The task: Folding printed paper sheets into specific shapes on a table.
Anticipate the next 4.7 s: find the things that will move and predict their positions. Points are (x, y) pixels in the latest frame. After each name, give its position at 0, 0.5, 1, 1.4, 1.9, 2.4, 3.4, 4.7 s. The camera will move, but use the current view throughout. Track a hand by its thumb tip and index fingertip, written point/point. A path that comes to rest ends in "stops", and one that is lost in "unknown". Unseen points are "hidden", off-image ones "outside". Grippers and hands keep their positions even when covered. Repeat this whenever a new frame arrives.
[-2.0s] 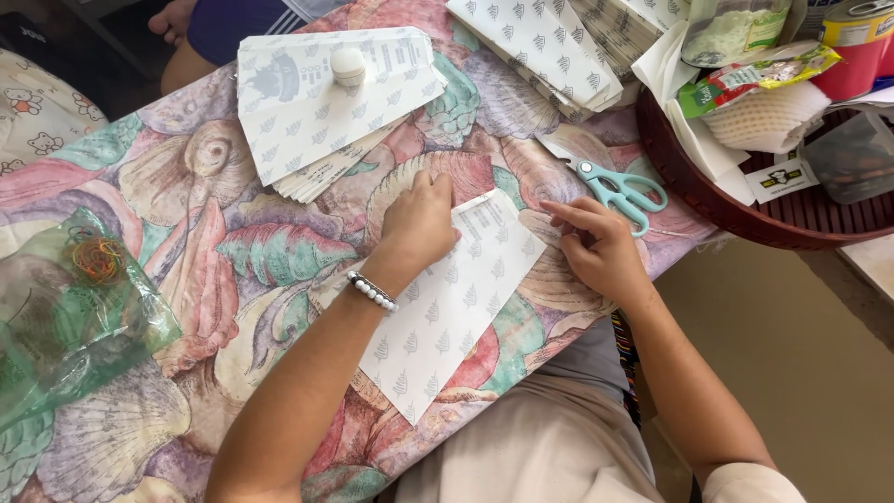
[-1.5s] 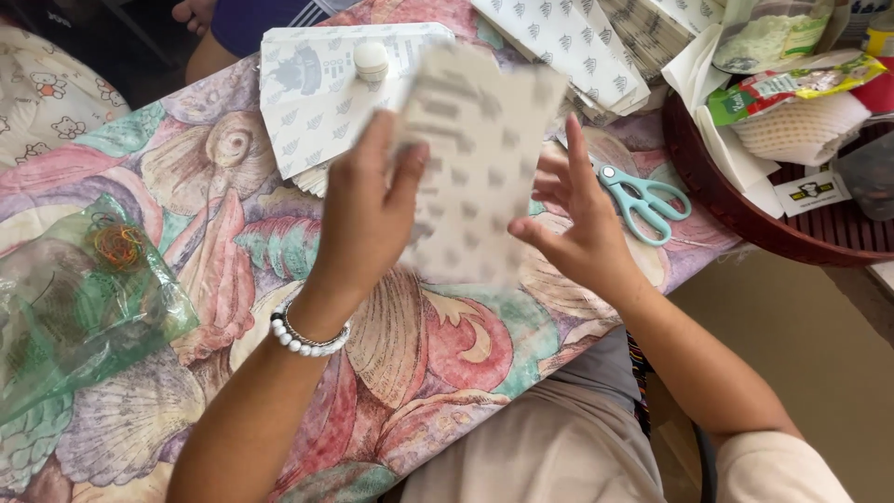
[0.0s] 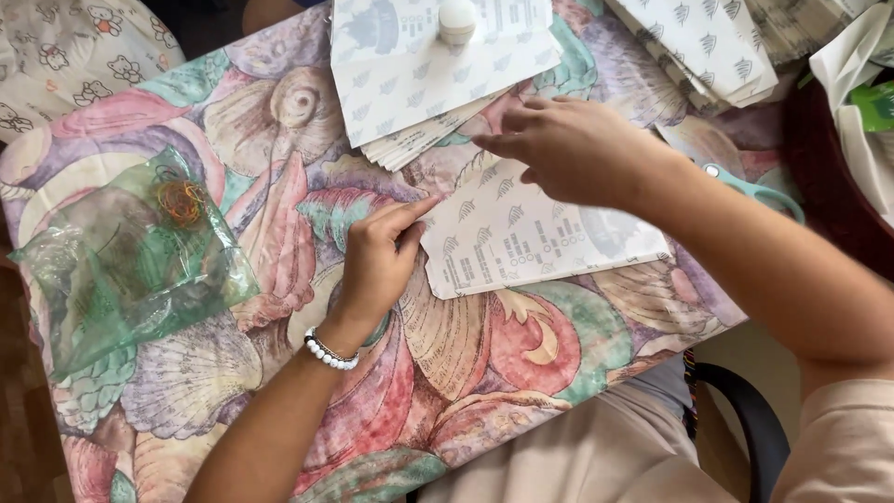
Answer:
leaf-printed white paper sheet: (542, 231) (559, 216) (571, 213) (568, 214) (575, 217) (554, 219) (544, 181) (544, 210)
left hand: (418, 226)/(437, 199) (426, 233)/(452, 220) (433, 260)/(461, 252) (457, 289)/(473, 280) (457, 296)/(463, 293) (455, 253)/(471, 242) (417, 226)/(414, 202) (453, 271)/(459, 261)
right hand: (526, 181)/(488, 151) (523, 308)/(523, 297) (519, 280)/(519, 276) (524, 278)/(517, 274) (545, 288)/(527, 281) (553, 281)/(541, 245) (613, 211)/(618, 176) (517, 329)/(496, 293)

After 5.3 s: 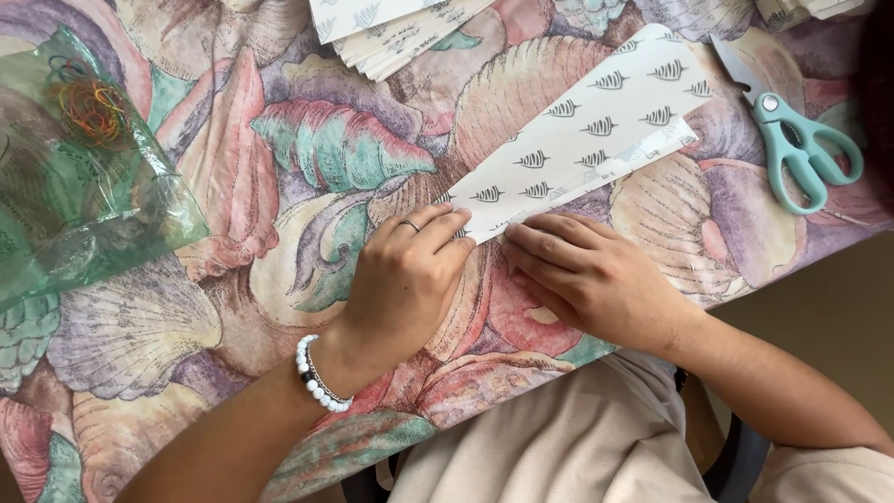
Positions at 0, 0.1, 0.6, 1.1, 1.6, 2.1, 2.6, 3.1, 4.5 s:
leaf-printed white paper sheet: (580, 140) (577, 141) (583, 145) (581, 145) (575, 144) (570, 147) (563, 156) (565, 154) (576, 147)
left hand: (467, 245)/(470, 241) (455, 247)/(467, 241) (453, 254)/(461, 245) (468, 253)/(466, 252) (468, 243)/(481, 234) (467, 250)/(479, 239) (468, 247)/(490, 234) (482, 244)/(495, 241) (481, 253)/(496, 243)
right hand: (518, 283)/(503, 246) (518, 283)/(504, 246) (525, 284)/(504, 249) (573, 220)/(568, 197) (521, 235)/(497, 216) (561, 205)/(530, 207) (589, 206)/(567, 193) (645, 181)/(623, 167) (680, 161)/(665, 167)

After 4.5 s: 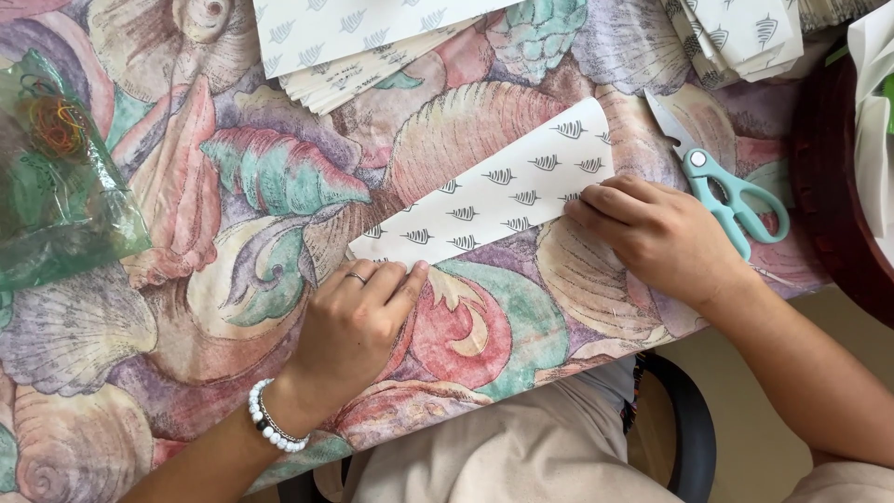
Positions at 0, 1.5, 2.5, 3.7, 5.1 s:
leaf-printed white paper sheet: (496, 191) (497, 196) (506, 194) (525, 160) (503, 187)
left hand: (401, 284)/(419, 275) (385, 270)/(414, 260) (384, 276)/(415, 263) (389, 286)/(419, 262) (379, 271)/(442, 257)
right hand: (590, 213)/(582, 216) (548, 235)/(554, 230) (500, 261)/(505, 254) (434, 237)/(427, 191) (604, 203)/(574, 207)

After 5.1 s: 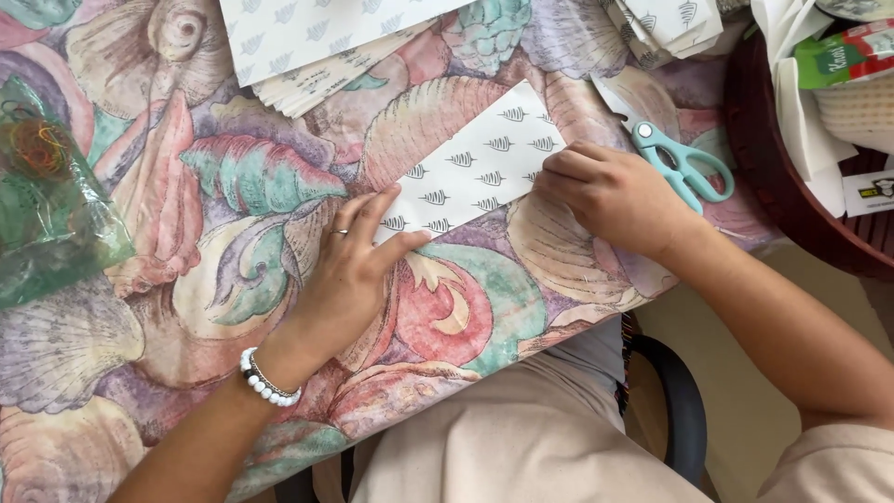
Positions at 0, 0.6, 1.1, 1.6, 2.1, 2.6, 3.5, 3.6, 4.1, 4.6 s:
leaf-printed white paper sheet: (472, 170) (458, 161) (447, 175) (456, 179) (441, 176) (444, 172) (451, 165) (454, 167) (456, 38) outside
left hand: (363, 259)/(421, 240) (355, 264)/(427, 228) (364, 266)/(441, 228) (381, 265)/(445, 228) (357, 267)/(395, 235) (353, 274)/(392, 235) (414, 204)/(392, 193) (414, 207)/(398, 202) (443, 132)/(435, 141) (378, 104)/(374, 101)
right hand: (566, 178)/(540, 185) (477, 208)/(450, 173) (506, 115)/(511, 114) (522, 218)/(506, 209) (488, 209)/(456, 174) (496, 135)/(492, 113) (510, 236)/(512, 240) (510, 235)/(510, 235) (525, 126)/(553, 81) outside

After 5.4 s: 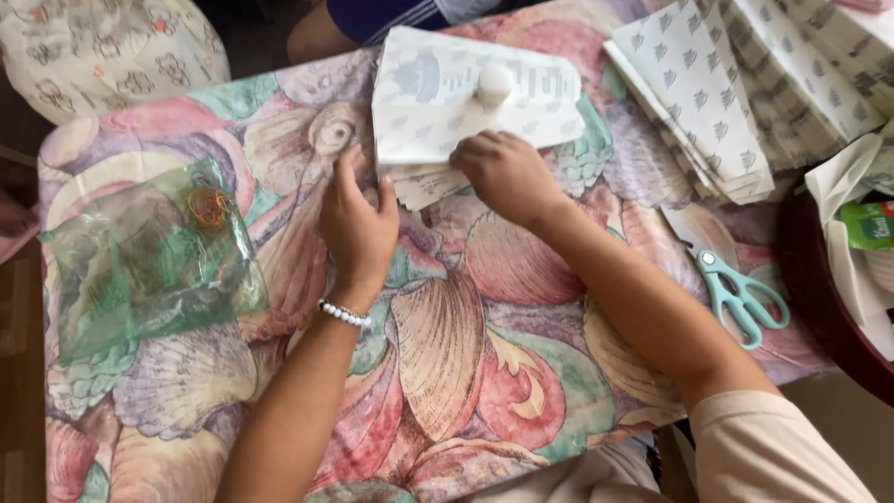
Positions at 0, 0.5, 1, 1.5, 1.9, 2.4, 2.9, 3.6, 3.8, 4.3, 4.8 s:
bunch of printed paper sheets: (426, 184) (426, 184) (426, 184) (426, 184) (440, 160) (439, 153) (444, 137) (427, 172) (412, 171) (408, 179) (452, 226)
left hand: (383, 179)/(357, 147) (423, 185)/(423, 167) (419, 176)/(425, 182) (415, 170)/(421, 180) (423, 163)/(423, 143) (437, 173)/(436, 183) (447, 161)/(435, 150) (366, 131)/(356, 118) (351, 134)/(352, 123) (311, 152)/(302, 120) (376, 208)/(366, 179)
right hand: (457, 164)/(456, 169) (461, 155)/(451, 128) (477, 147)/(449, 156) (439, 169)/(445, 160) (449, 139)/(454, 132) (459, 134)/(452, 123) (462, 125)/(468, 81) (453, 125)/(448, 92) (470, 102)/(474, 57) (489, 137)/(540, 49) (556, 197)/(591, 127)

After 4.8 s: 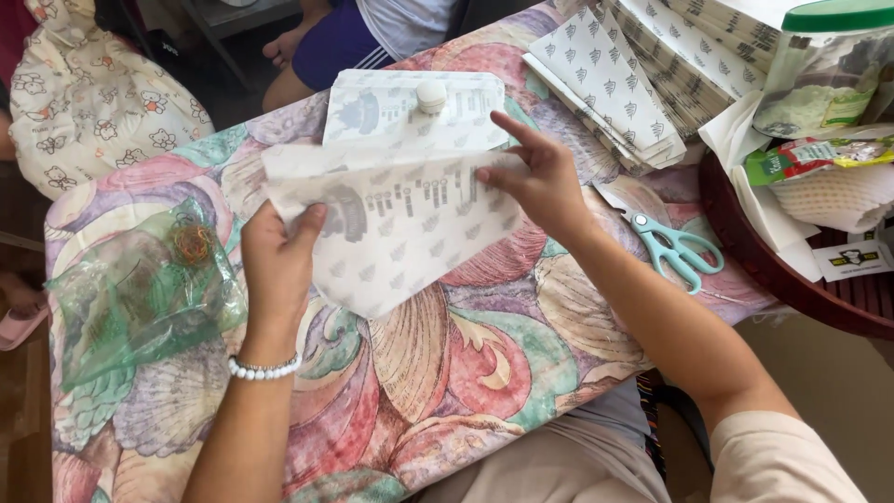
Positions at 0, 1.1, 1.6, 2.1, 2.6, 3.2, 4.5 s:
bunch of printed paper sheets: (391, 217) (400, 185) (395, 185) (399, 182) (397, 184) (393, 178) (391, 172)
left hand: (320, 208)/(310, 186) (328, 205)/(323, 189) (311, 212)/(294, 197) (307, 214)/(313, 211) (305, 218)/(311, 211) (310, 211)/(311, 204) (313, 210)/(308, 201)
right hand: (480, 181)/(498, 118) (487, 192)/(508, 123) (488, 190)/(532, 110) (489, 189)/(519, 117) (485, 196)/(518, 126) (480, 196)/(512, 128) (474, 197)/(520, 114)

